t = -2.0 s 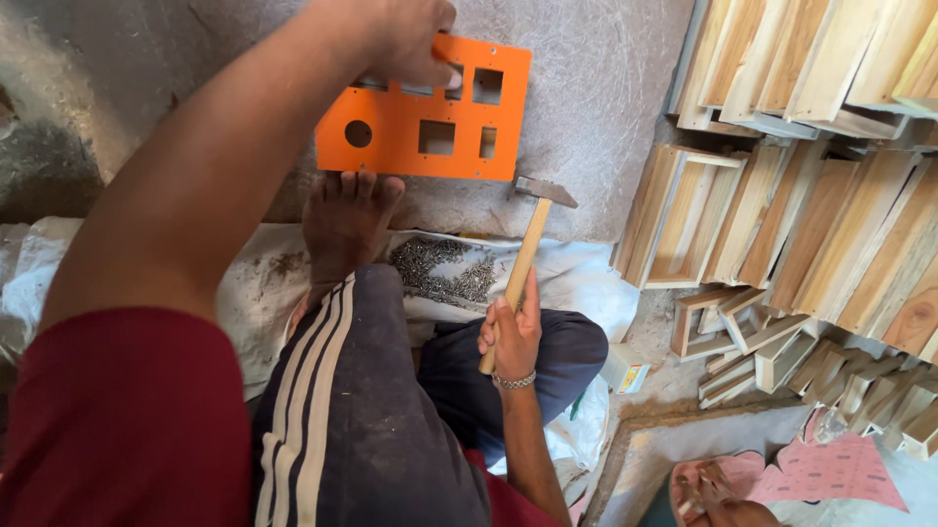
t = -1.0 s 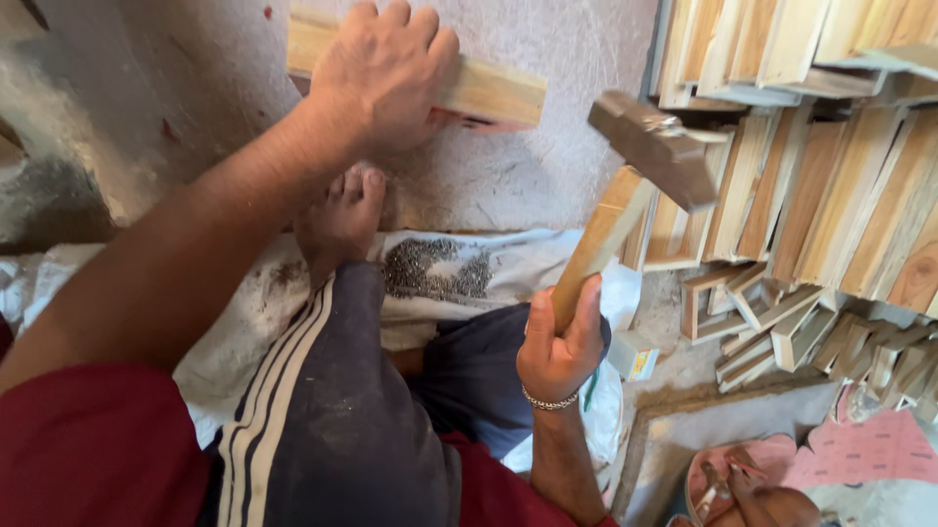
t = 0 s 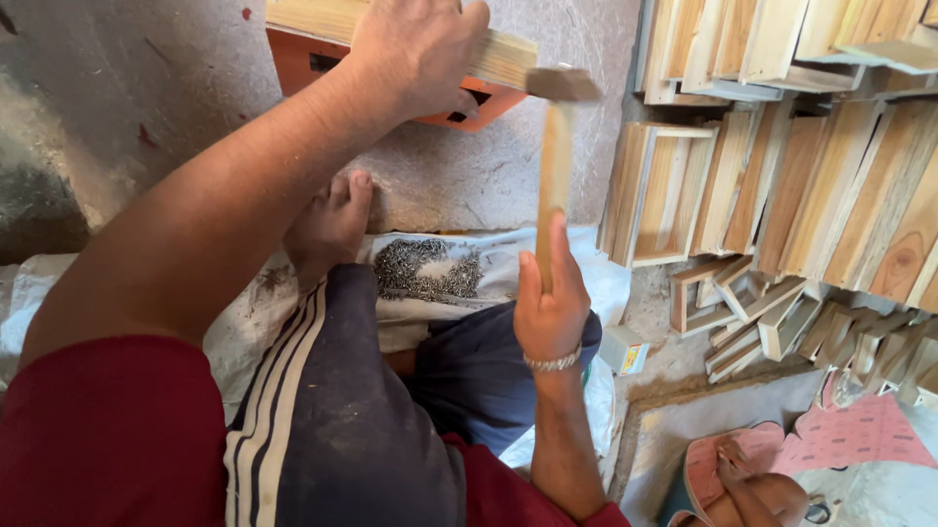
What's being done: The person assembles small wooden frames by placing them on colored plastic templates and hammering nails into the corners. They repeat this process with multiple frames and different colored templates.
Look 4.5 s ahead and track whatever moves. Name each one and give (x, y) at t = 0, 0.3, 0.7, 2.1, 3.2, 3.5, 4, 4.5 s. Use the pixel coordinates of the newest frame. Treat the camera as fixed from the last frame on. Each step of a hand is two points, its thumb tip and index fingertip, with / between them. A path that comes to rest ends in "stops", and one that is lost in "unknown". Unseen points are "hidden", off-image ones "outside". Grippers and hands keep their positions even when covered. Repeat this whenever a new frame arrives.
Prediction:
hammer with wooden handle: (554, 168) (544, 170) (545, 241) (528, 243) (527, 238) stops
wooden box with orange cut-out plate: (399, 62) (398, 67) (396, 113) (389, 101) stops
left hand: (466, 104)/(462, 31) (465, 113)/(455, 35) (467, 123)/(434, 61) (470, 273)/(472, 279) (443, 45)/(441, 42) (448, 37)/(458, 35) (452, 50)/(456, 49) (459, 55)/(457, 55)
right hand: (530, 261)/(564, 223) (526, 259)/(561, 220) (521, 291)/(556, 254) (516, 276)/(521, 248) (514, 276)/(520, 248) (516, 274)/(521, 246) (516, 274)/(520, 246) (514, 269)/(522, 238)

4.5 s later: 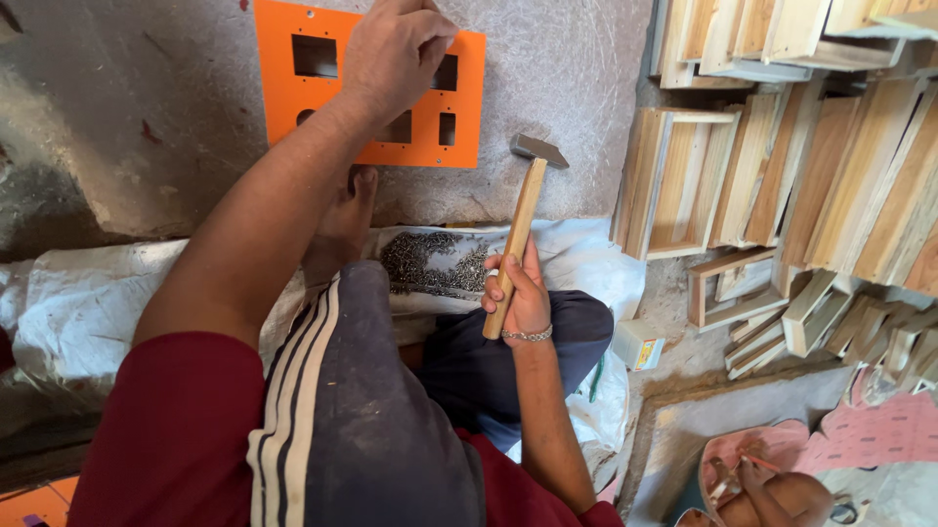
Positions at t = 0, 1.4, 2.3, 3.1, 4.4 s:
hammer with wooden handle: (520, 222) (490, 105) (493, 76) (547, 207) (540, 215)
left hand: (446, 36)/(445, 37) (442, 33)/(434, 25) (422, 19)/outside (444, 260)/(447, 255) (300, 5)/outside
right hand: (513, 256)/(521, 223) (489, 189)/(515, 143) (486, 179)/(513, 139) (534, 248)/(553, 214) (528, 249)/(545, 217)

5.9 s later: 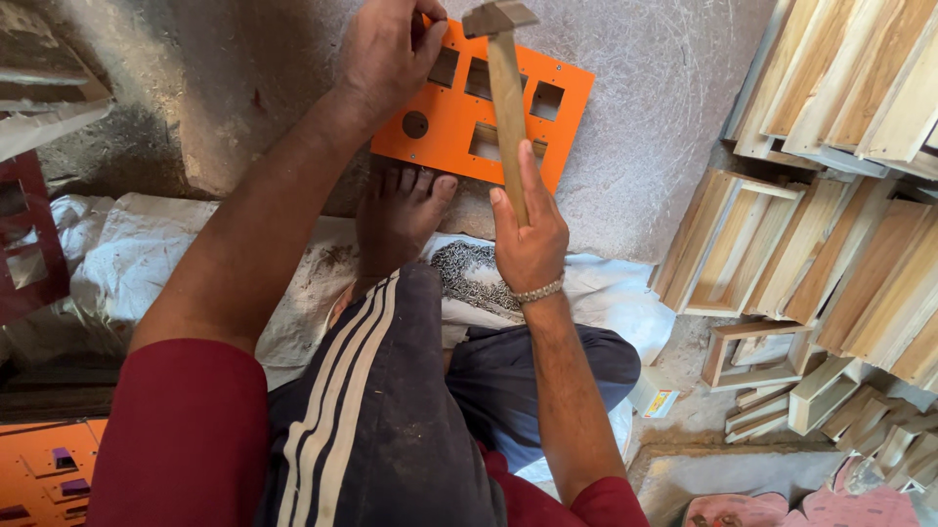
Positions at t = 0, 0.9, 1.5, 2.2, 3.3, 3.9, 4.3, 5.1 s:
hammer with wooden handle: (507, 102) (492, 97) (490, 83) (573, 231) (569, 269) (556, 255) (562, 264) (581, 266)
open wooden box frame: (731, 244) (731, 244) (731, 244) (731, 244) (731, 244) (731, 244) (757, 295) (513, 121)
left hand: (443, 22)/(435, 14) (434, 23)/(421, 8) (408, 24)/outside (387, 75)/(403, 74) outside (592, 134)/(618, 94) (677, 278)/(703, 277) (495, 190)/(491, 164)
right hand: (495, 191)/(528, 140) (489, 187)/(519, 131) (487, 175)/(511, 132) (538, 284)/(575, 256) (536, 315)/(571, 289) (528, 299)/(561, 267) (545, 302)/(565, 272) (561, 298)/(588, 270)

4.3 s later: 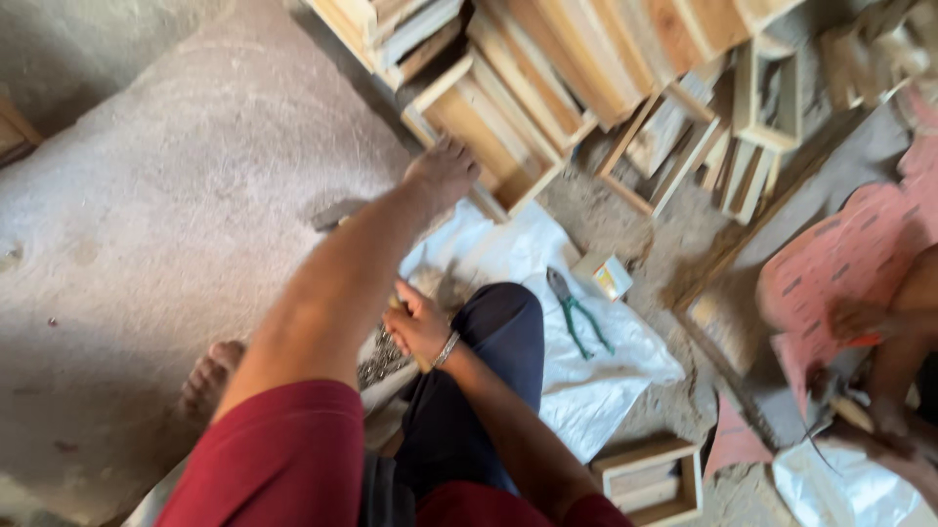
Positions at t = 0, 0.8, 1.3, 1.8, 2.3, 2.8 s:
hammer with wooden handle: (366, 271) (372, 260) (365, 259) (285, 249) (235, 254) (336, 337)
open wooden box frame: (484, 138) (137, 277) (106, 303) (78, 288) (88, 289) (110, 270)
left hand: (458, 179)/(477, 154) (219, 306)/(203, 292) (56, 305)/(31, 293) (61, 301)/(48, 278) (56, 292)/(39, 282) (92, 324)/outside
right hand: (382, 309)/(383, 270) (378, 298)/(388, 253) (372, 299)/(378, 253) (335, 313)/(324, 266) (286, 324)/(272, 277) (363, 396)/(362, 348)

